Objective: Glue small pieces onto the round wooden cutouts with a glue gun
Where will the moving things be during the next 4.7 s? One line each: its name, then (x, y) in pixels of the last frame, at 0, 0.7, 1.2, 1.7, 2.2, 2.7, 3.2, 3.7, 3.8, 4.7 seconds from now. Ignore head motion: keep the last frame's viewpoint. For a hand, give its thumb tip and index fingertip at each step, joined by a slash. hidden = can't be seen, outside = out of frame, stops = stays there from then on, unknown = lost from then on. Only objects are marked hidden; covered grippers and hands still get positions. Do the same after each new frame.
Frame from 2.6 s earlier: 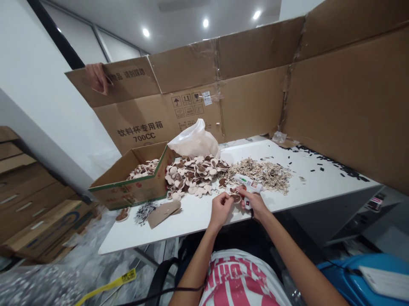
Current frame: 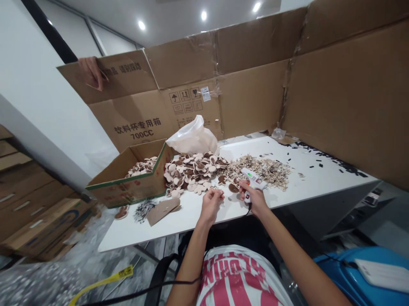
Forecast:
small pale wooden piece: (222, 194) (222, 193) (224, 191) (221, 192) (224, 193) (227, 194) (230, 195) stops
left hand: (222, 191)/(219, 196) (223, 191)/(221, 192) (225, 192)/(223, 193) (224, 191)/(223, 193) (226, 194)/(226, 193) (230, 196)/(227, 194) (231, 197)/(229, 196) (231, 198)/(227, 196) (231, 198)/(227, 196) (232, 198)/(225, 193)

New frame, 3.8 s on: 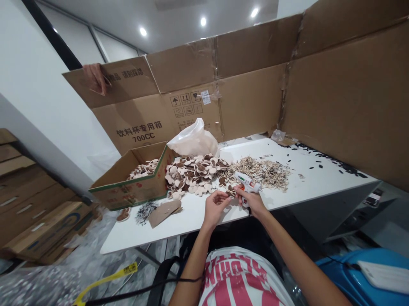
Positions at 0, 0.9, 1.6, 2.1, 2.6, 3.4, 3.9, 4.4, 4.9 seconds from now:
left hand: (232, 199)/(228, 197) (233, 199)/(226, 195) (234, 199)/(231, 204) (232, 198)/(230, 203) (232, 197)/(230, 203) (230, 196)/(230, 202) (231, 196)/(231, 200) (228, 194)/(229, 199) (225, 193)/(225, 200)

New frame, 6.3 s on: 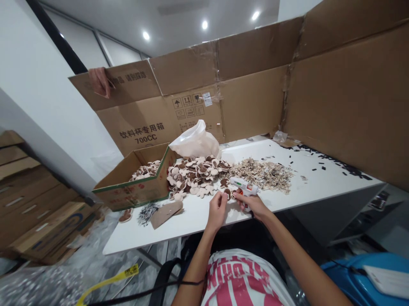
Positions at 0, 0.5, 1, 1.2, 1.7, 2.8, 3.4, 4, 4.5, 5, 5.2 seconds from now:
brown round wooden cutout with ears: (229, 194) (230, 194) (230, 194) (230, 194) (229, 194) (226, 193) (225, 194) (226, 195) (226, 195) (222, 194) (214, 193)
left hand: (226, 194)/(226, 204) (229, 196)/(228, 205) (232, 198)/(227, 207) (232, 198)/(227, 207) (229, 197)/(227, 205) (225, 194)/(226, 199) (223, 194)/(223, 189) (223, 194)/(223, 191) (223, 194)/(222, 191) (220, 193)/(217, 192) (211, 192)/(209, 191)
right hand: (234, 194)/(236, 196) (235, 193)/(236, 196) (235, 192)/(236, 196) (235, 193)/(237, 197) (234, 194)/(236, 197) (239, 186)/(237, 192) stops

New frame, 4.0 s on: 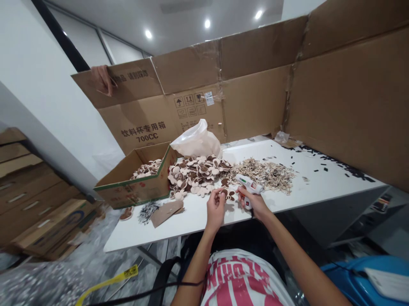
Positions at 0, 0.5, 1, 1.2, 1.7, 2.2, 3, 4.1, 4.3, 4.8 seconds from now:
brown round wooden cutout with ears: (227, 195) (227, 195) (223, 193) (214, 193) (144, 196) hidden hidden hidden hidden hidden
brown round wooden cutout with ears: hidden hidden hidden hidden hidden hidden (219, 182) (234, 188) (236, 187) (239, 186)
left hand: (224, 194)/(224, 190) (224, 194)/(223, 191) (221, 193)/(218, 191) (211, 191)/(209, 190) (149, 197)/(133, 203) (170, 175)/(173, 178) (220, 184)/(222, 180) (229, 180)/(231, 181) (229, 185)/(232, 183) (230, 188)/(233, 186)
right hand: (238, 187)/(237, 192) (238, 188)/(237, 193) (238, 187)/(237, 193) (239, 187)/(238, 192) (239, 187)/(238, 193) (240, 185)/(239, 190) (243, 183)/(243, 187) (239, 186)/(241, 189) (241, 184)/(243, 188) (244, 183)/(246, 187)

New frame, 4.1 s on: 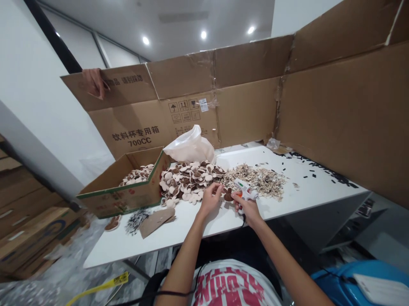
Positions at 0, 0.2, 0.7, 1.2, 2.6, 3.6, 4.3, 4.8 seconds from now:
left hand: (222, 187)/(225, 188) (223, 193)/(226, 191) (224, 195)/(227, 193) (213, 186)/(214, 186) (211, 194)/(213, 195) (228, 200)/(229, 202) (201, 193)/(204, 194) (213, 195)/(211, 197)

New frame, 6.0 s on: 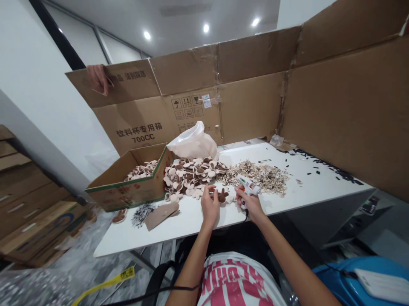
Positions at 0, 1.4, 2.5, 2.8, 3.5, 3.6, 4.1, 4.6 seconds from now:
white glue gun: (248, 187) (246, 187) (241, 193) stops
brown round wooden cutout with ears: (221, 196) (229, 194) (211, 188) stops
right hand: (236, 188)/(238, 191) (233, 191)/(237, 192) (230, 194)/(230, 204) (230, 196)/(231, 209) stops

